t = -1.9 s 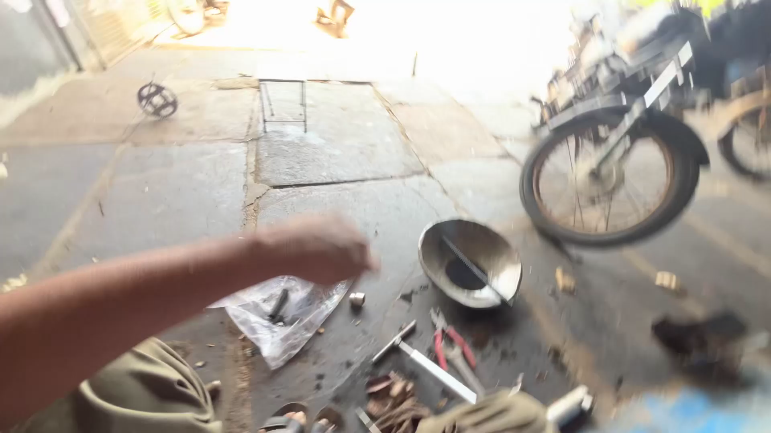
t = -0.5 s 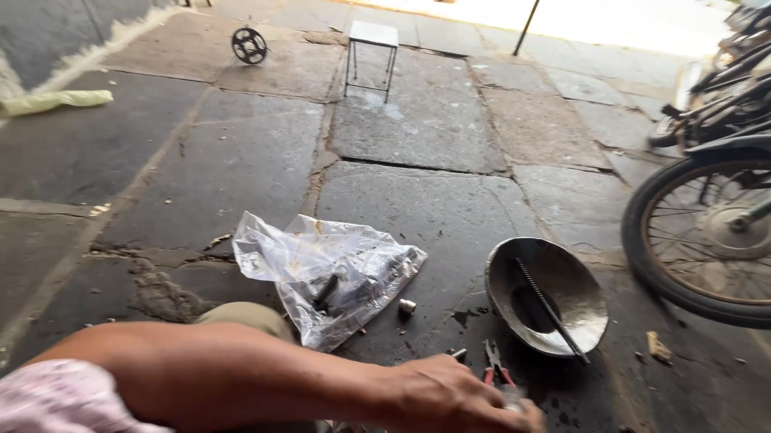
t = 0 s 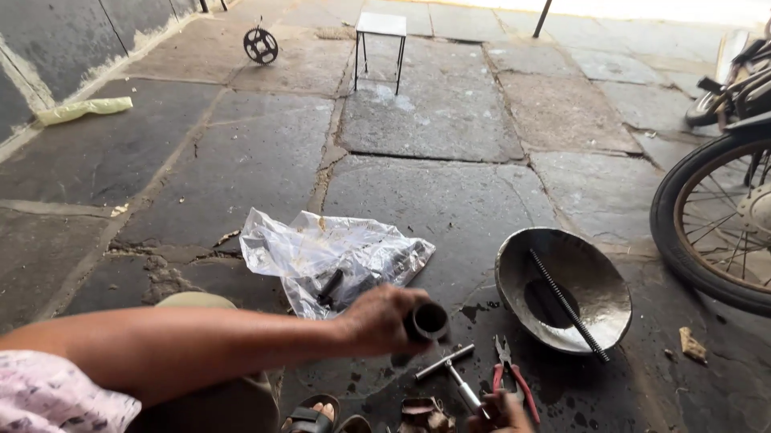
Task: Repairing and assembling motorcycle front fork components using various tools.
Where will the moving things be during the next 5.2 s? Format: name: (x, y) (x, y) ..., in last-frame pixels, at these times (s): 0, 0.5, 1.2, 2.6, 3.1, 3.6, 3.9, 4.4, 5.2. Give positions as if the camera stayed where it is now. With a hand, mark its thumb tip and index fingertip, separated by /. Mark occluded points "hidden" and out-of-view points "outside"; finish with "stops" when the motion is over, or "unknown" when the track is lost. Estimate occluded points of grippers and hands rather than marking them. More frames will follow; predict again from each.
dark fork outer tube: (422, 327) (406, 301) (414, 299) (398, 316) stops
black ring oil seal: hidden hidden hidden hidden hidden hidden (405, 339) (440, 402) (438, 407)
left hand: (430, 348)/(432, 322) (415, 307)/(413, 290) (427, 325)/(414, 299) unknown
right hand: (510, 411)/(493, 410) (556, 379)/(549, 379) (505, 369)/(500, 368) (544, 344)/(548, 326) (548, 332)/(537, 323) (551, 330)/(551, 315) (539, 343)/(538, 329) (458, 410)/(446, 386) (446, 409)/(443, 383)

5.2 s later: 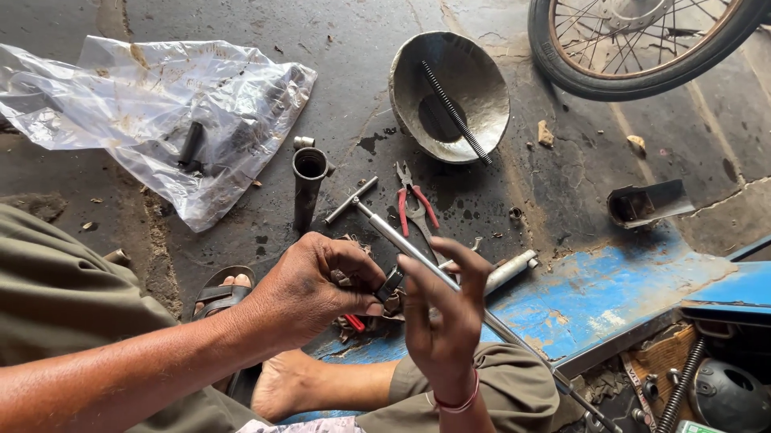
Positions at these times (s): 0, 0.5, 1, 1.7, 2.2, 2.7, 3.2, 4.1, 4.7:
dark fork outer tube: (307, 186) (307, 186) (307, 186) (307, 186) (307, 186) (307, 186) (335, 169) (326, 173) (331, 170)
black ring oil seal: (390, 283) (383, 285) (387, 288) (387, 286) (386, 290) (380, 309) (354, 149) (335, 154) (345, 152)
left hand: (381, 310)/(385, 294) (385, 304)/(383, 293) (380, 313)/(381, 301) (371, 316)/(380, 296) (359, 317)/(379, 303) (347, 337)/(345, 335) (322, 188)/(302, 135) (345, 197)/(340, 156) (346, 163)/(351, 141)
right hand: (404, 285)/(399, 263) (388, 282)/(394, 267) (387, 284)/(393, 273) (384, 284)/(393, 265) (411, 294)/(387, 271) (371, 347)/(360, 292) (348, 169)/(349, 139) (331, 174)/(337, 137) (336, 166)/(345, 138)

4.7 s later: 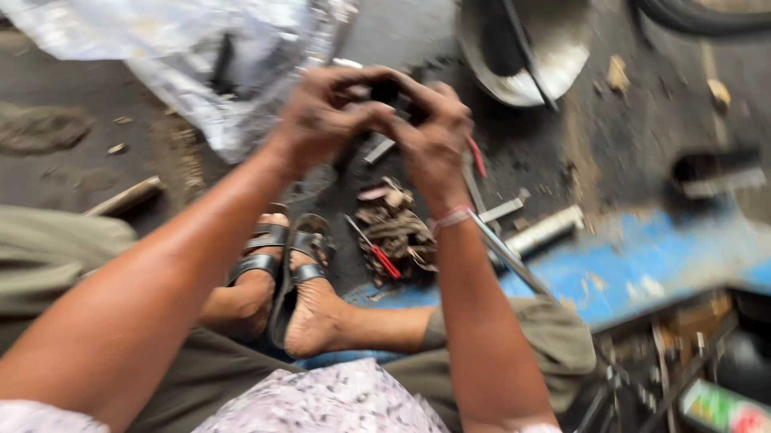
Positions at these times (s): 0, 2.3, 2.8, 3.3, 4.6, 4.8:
dark fork outer tube: (365, 114) hidden (384, 151) (351, 134) (349, 164) (353, 152)
black ring oil seal: (385, 91) hidden (387, 105) (368, 118) (362, 144) (365, 141)
steel hammer: hidden hidden hidden (700, 341) (424, 160) (412, 173)
right hand: (372, 110)/(388, 71) (519, 369)/(542, 373) unknown

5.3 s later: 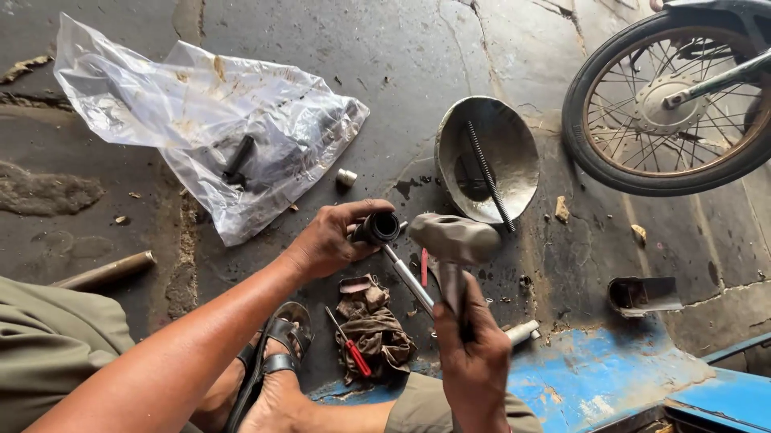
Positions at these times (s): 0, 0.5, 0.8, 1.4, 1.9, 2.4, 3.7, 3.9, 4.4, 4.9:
steel hammer: (452, 253) (425, 247) (442, 242) (432, 197) (424, 231) (403, 212) (423, 198) (428, 204) (448, 219) (434, 202)
right hand: (437, 309)/(458, 272) (429, 301)/(446, 265) (435, 299)/(449, 262) (436, 252)/(450, 219) (434, 284)/(442, 246) (417, 268)/(419, 240) (436, 255)/(443, 219) (447, 254)/(449, 226) (455, 274)/(462, 238) (433, 257)/(442, 222)

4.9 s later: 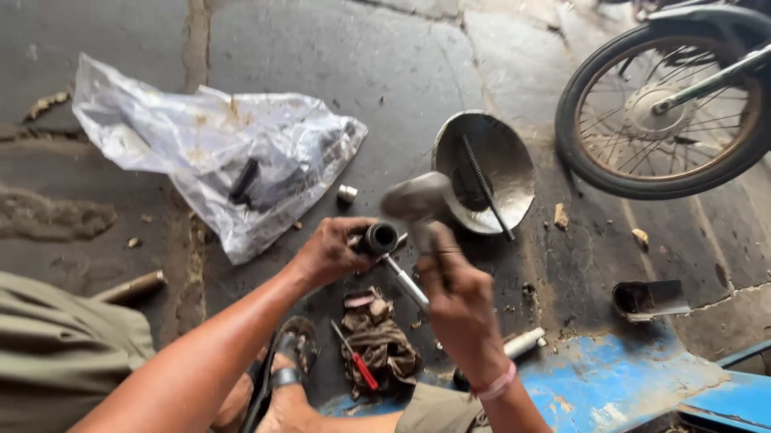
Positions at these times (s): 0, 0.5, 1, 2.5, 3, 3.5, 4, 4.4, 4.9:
dark fork outer tube: (372, 242) (366, 244) (370, 232) (388, 222) (389, 210) (382, 222) (371, 237) stops
black ring oil seal: (382, 237) (374, 238) (390, 228) (421, 213) (428, 210) (447, 228) hidden hidden hidden
steel hammer: (420, 208) (417, 229) (426, 247) (465, 273) (445, 298) (445, 311) (443, 319) stops
left hand: (376, 257)/(385, 227) (373, 261)/(381, 230) (374, 257)/(385, 222) (394, 241)/(405, 208) (399, 236)/(403, 204) (376, 260)/(390, 196) (304, 294)/(305, 264) (323, 333)/(346, 312) (385, 335)/(420, 309)
right hand: (422, 260)/(430, 227) (435, 275)/(440, 245) (427, 297)/(436, 264) (442, 303)/(441, 295) (420, 326)/(432, 320) (413, 325)/(423, 318) (395, 321)/(404, 308) (398, 299)/(399, 292) outside

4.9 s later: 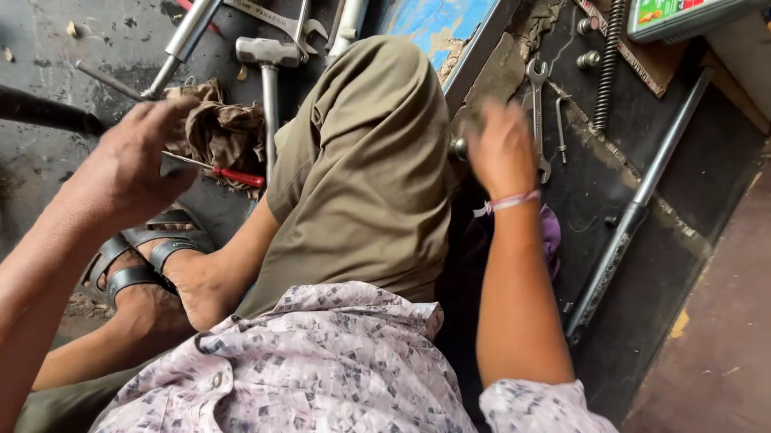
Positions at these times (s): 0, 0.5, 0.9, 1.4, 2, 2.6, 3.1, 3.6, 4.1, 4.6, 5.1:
dark fork outer tube: (46, 111) (46, 111) (46, 111) (30, 79) (46, 120) (47, 127) (68, 129) (64, 119) (67, 103) (56, 88) (60, 96)
steel hammer: (269, 70) (269, 70) (269, 70) (345, 103) (289, 54) (255, 34) (248, 32) (223, 20) outside outside hidden
large steel socket: (459, 149) (385, 130) outside outside outside outside outside outside outside outside outside
left hand: (192, 172)/(194, 104) (263, 200)/(272, 128) outside outside outside outside outside outside outside outside outside
right hand: (461, 123)/(478, 100) (371, 144)/(382, 92) (254, 16)/(261, 18) (333, 125)/(357, 120) (278, 86)/(289, 82) (250, 76)/(255, 64) (246, 79)/(251, 65) (231, 65)/(235, 57) outside/(46, 27) outside outside

